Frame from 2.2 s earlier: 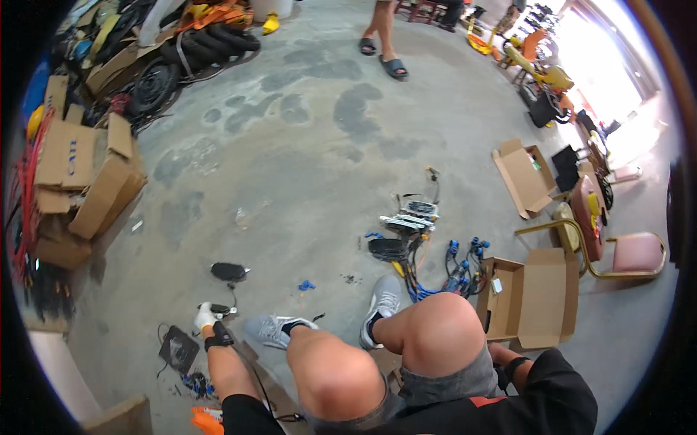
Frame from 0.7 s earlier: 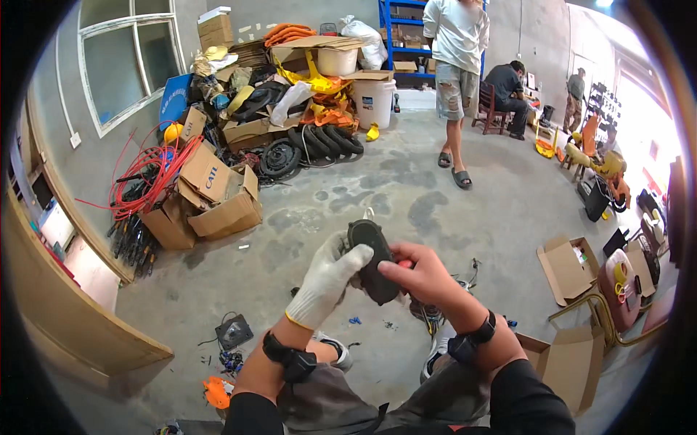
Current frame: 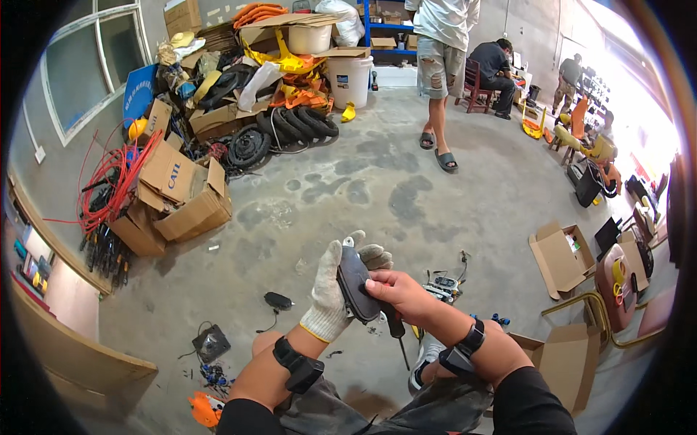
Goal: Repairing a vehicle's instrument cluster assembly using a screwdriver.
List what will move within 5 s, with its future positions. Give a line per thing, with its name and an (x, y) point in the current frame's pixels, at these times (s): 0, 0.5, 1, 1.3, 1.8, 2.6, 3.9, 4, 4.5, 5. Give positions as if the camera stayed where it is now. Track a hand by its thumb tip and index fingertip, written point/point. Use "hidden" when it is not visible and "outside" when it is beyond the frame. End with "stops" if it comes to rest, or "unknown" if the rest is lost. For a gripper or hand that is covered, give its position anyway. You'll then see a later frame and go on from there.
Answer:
black oval instrument cluster: (356, 283) (353, 293) (352, 291) (348, 300) (351, 301) (354, 295) (357, 300) stops
black and red screwdriver: (396, 330) (400, 327) (395, 326) (387, 337) (391, 333) (434, 231) (422, 245) (421, 249) (411, 259) (414, 260)
left hand: (332, 243)/(362, 235) (334, 244)/(371, 251) (331, 243)/(370, 254) (326, 251)/(365, 263) (329, 249)/(367, 262) (334, 245)/(361, 242) (343, 246)/(373, 250) (343, 247)/(372, 252) (344, 246)/(368, 254) (348, 249)/(370, 259)
right hand: (366, 282)/(352, 282) (358, 294)/(351, 306) (377, 282)/(364, 309) (367, 296)/(362, 318) (368, 309)/(370, 323) (470, 207)/(470, 203) (460, 223)/(465, 217) (461, 231)/(469, 222) (453, 268)/(471, 247) (458, 266)/(475, 247)

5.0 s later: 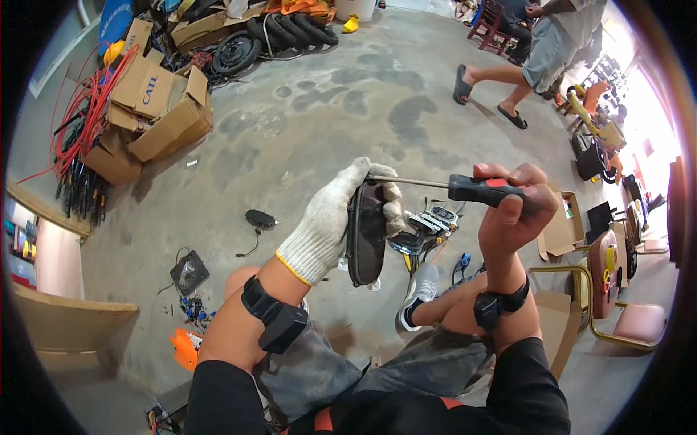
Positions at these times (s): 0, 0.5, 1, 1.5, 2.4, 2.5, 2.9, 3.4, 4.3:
black oval instrument cluster: (367, 233) (349, 231) (351, 227) (353, 232) (336, 236) (340, 236) (334, 236) (332, 232) (339, 238)
black and red screwdriver: (453, 187) (435, 174) (450, 170) (441, 178) (417, 190) (423, 185) (411, 187) (412, 182) (420, 184)
left hand: (361, 159)/(388, 176) (346, 157)/(369, 182) (327, 144)/(373, 172) (333, 149)/(380, 176) (321, 158)/(352, 186) (324, 157)/(355, 185) (323, 157)/(347, 186) (323, 158)/(346, 186) (335, 163)/(354, 190)
right hand: (513, 208)/(529, 188) (504, 157)/(485, 156) (517, 158)/(501, 159) (511, 164)/(494, 164) (466, 190)/(463, 174) (472, 185)/(468, 163) (458, 178)/(447, 171) (465, 168)/(453, 154) (469, 169)/(458, 154)

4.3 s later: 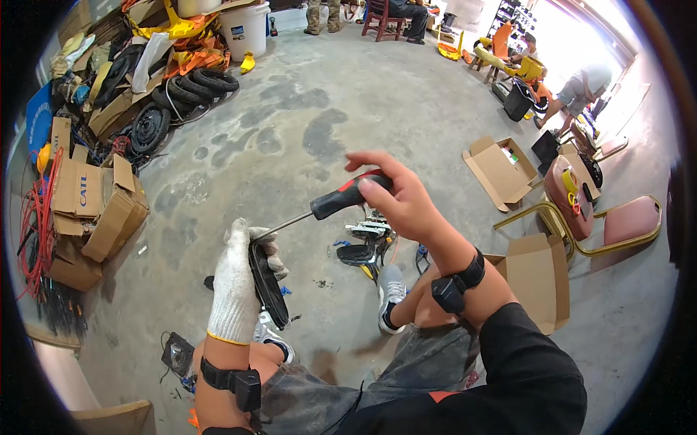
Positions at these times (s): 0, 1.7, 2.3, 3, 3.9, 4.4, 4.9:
black oval instrument cluster: (268, 285) (273, 287) (273, 290) (271, 288) (278, 307) (281, 291) (285, 291)
black and red screwdriver: (319, 209) (323, 207) (324, 208) (324, 200) (329, 220) (334, 206) (338, 206)
left hand: (238, 220)/(266, 237) (254, 223)/(267, 238) (254, 225)/(267, 240) (251, 225)/(265, 245) (255, 240)/(272, 255) (263, 232)/(277, 246) (258, 226)/(283, 238)
right hand: (360, 176)/(347, 164) (362, 185)/(356, 154) (359, 193)/(350, 154) (357, 179)/(347, 153) (364, 182)/(354, 173) (371, 185)/(362, 159) (381, 170)/(371, 156)

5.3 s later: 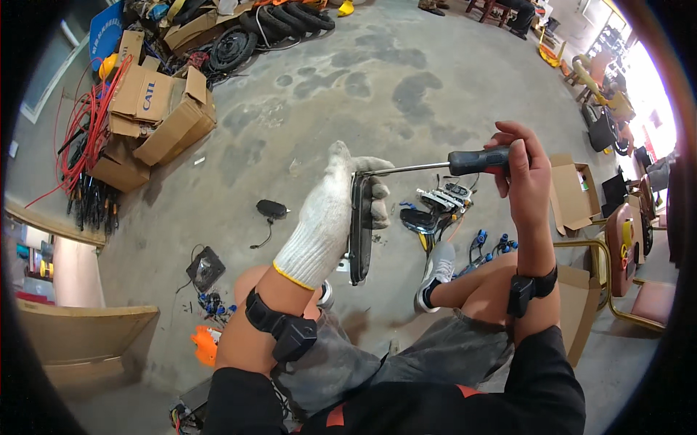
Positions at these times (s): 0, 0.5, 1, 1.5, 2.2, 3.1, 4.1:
black oval instrument cluster: (360, 228) (359, 236) (360, 234) (360, 238) (358, 242) (384, 242) (355, 223)
black and red screwdriver: (452, 164) (449, 168) (450, 166) (450, 166) (449, 166) (444, 207) hidden
left hand: (335, 144)/(385, 172) (354, 156)/(382, 185) (361, 162)/(373, 181) (361, 162)/(370, 181) (359, 165)/(372, 187) (382, 167)/(407, 196) (324, 150)/(358, 161)
right hand: (504, 149)/(499, 121) (500, 147)/(495, 129) (500, 147)/(494, 128) (506, 156)/(500, 125) (503, 145)/(496, 126) (417, 197)/(414, 182) (385, 184)/(386, 191)

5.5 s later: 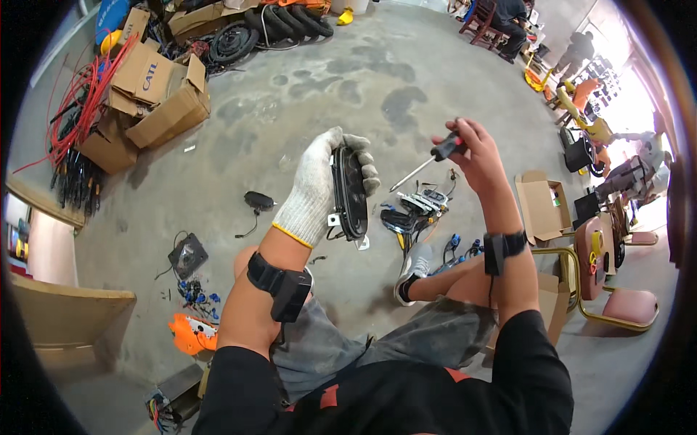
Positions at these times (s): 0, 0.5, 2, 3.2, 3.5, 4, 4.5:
black oval instrument cluster: (350, 194) (372, 200) (356, 196) (362, 205) (362, 205) (365, 199) (354, 234)
black and red screwdriver: (433, 157) (444, 160) (421, 174) (424, 174) (434, 168) (431, 165) (454, 220)
left hand: (334, 130)/(361, 140) (365, 129)/(388, 152) (349, 130)/(365, 149) (360, 140)/(374, 161) (360, 140)/(375, 162) (365, 138)/(377, 157) (349, 162)/(373, 184)
right hand: (461, 121)/(452, 121) (490, 135)/(483, 139) (468, 144)/(447, 168) (464, 148)/(450, 150) (486, 149)/(474, 140) (479, 147)/(465, 136) (510, 206)/(492, 182)

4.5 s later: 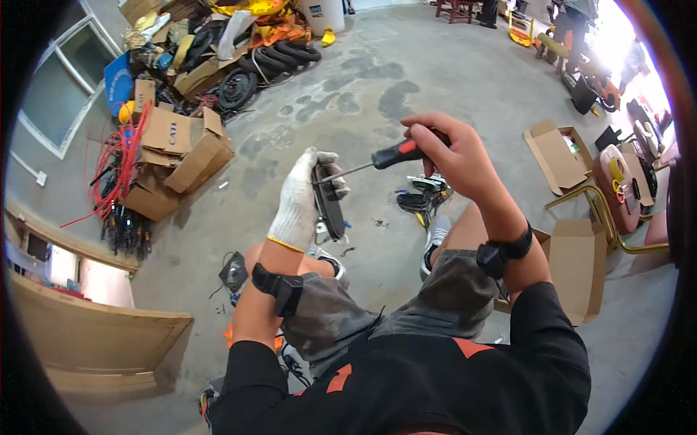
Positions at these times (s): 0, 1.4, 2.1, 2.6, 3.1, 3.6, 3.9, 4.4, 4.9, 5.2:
black oval instrument cluster: (329, 201) (349, 264) (350, 265) (359, 267) stops
black and red screwdriver: (378, 161) (362, 241) (371, 234) (376, 235) (385, 235) (385, 237) (386, 238) (376, 237) (385, 238) (387, 237)
left hand: (308, 151)/(332, 161) (332, 233)/(344, 239) (334, 234)/(347, 239) (348, 235)/(361, 241) (346, 232)/(358, 239) stops
right hand: (416, 133)/(404, 124) (376, 220)/(380, 216) (385, 224)/(384, 213) (392, 216)/(396, 216) (403, 212)/(405, 217) (405, 216)/(407, 219) (405, 219)/(407, 219) (393, 232)/(393, 222) (405, 218)/(408, 221) (407, 219)/(410, 219)

